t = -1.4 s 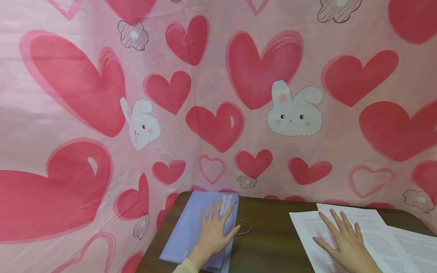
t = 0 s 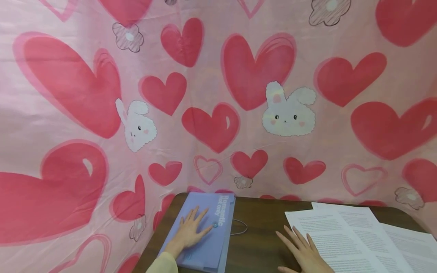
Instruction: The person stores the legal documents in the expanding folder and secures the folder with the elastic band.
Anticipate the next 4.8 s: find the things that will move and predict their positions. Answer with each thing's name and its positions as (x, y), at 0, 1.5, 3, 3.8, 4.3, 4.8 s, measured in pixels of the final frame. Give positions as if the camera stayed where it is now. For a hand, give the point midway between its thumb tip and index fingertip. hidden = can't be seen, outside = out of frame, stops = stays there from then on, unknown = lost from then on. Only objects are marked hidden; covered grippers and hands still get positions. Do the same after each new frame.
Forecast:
purple expanding folder: (199, 230) (209, 235) (223, 242) (225, 242) (227, 243) (229, 243)
left hand: (209, 220) (218, 237) (235, 248) (237, 249) stops
right hand: (276, 252) (263, 272) outside stops

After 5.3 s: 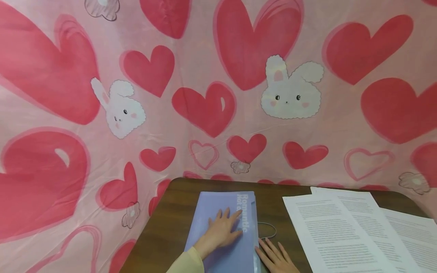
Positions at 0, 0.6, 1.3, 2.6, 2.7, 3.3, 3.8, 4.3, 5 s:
left hand: (242, 223) (243, 210) (256, 213) (255, 215) (255, 215) (254, 216) (256, 216) (250, 215) (244, 213)

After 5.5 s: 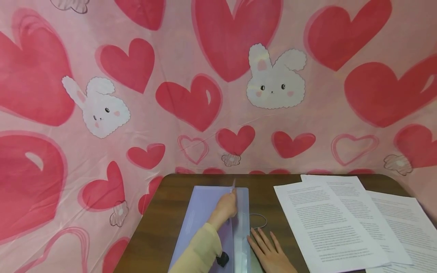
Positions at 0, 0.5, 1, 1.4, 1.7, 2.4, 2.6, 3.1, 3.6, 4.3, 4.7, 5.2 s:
left hand: (234, 200) (232, 196) (229, 193) (228, 192) (229, 191) (226, 190) (226, 189) (224, 186) (222, 185) (221, 184) stops

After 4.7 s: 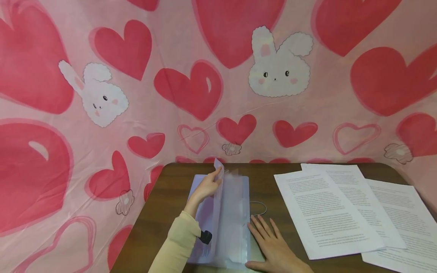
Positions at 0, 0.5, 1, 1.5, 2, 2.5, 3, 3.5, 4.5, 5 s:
right hand: (246, 245) (246, 245) (263, 225) (301, 208) (328, 201) (342, 205) (346, 212) (346, 211) (352, 205) unknown

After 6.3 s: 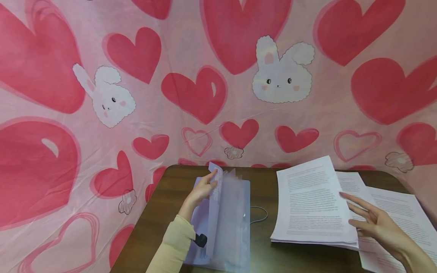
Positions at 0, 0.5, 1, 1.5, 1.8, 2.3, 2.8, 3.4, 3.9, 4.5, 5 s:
stack of printed documents: (313, 203) (309, 212) (307, 205) (295, 209) (282, 215) (276, 220) (259, 215) (258, 213) (256, 213) (249, 215) (248, 215)
right hand: (347, 208) (339, 218) (342, 211) (331, 213) (315, 215) (307, 220) (285, 216) (284, 213) (283, 213) (272, 218) (270, 218)

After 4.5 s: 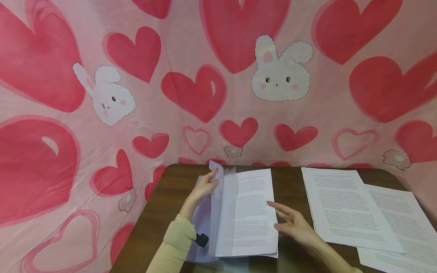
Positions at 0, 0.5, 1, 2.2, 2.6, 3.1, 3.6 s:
purple expanding folder: (215, 218) (215, 219) (216, 219) (223, 220) stops
stack of printed documents: (248, 213) (247, 213) (242, 213) (238, 214) stops
right hand: (271, 215) (269, 215) (262, 217) (251, 220) (243, 219) (252, 220) (307, 206)

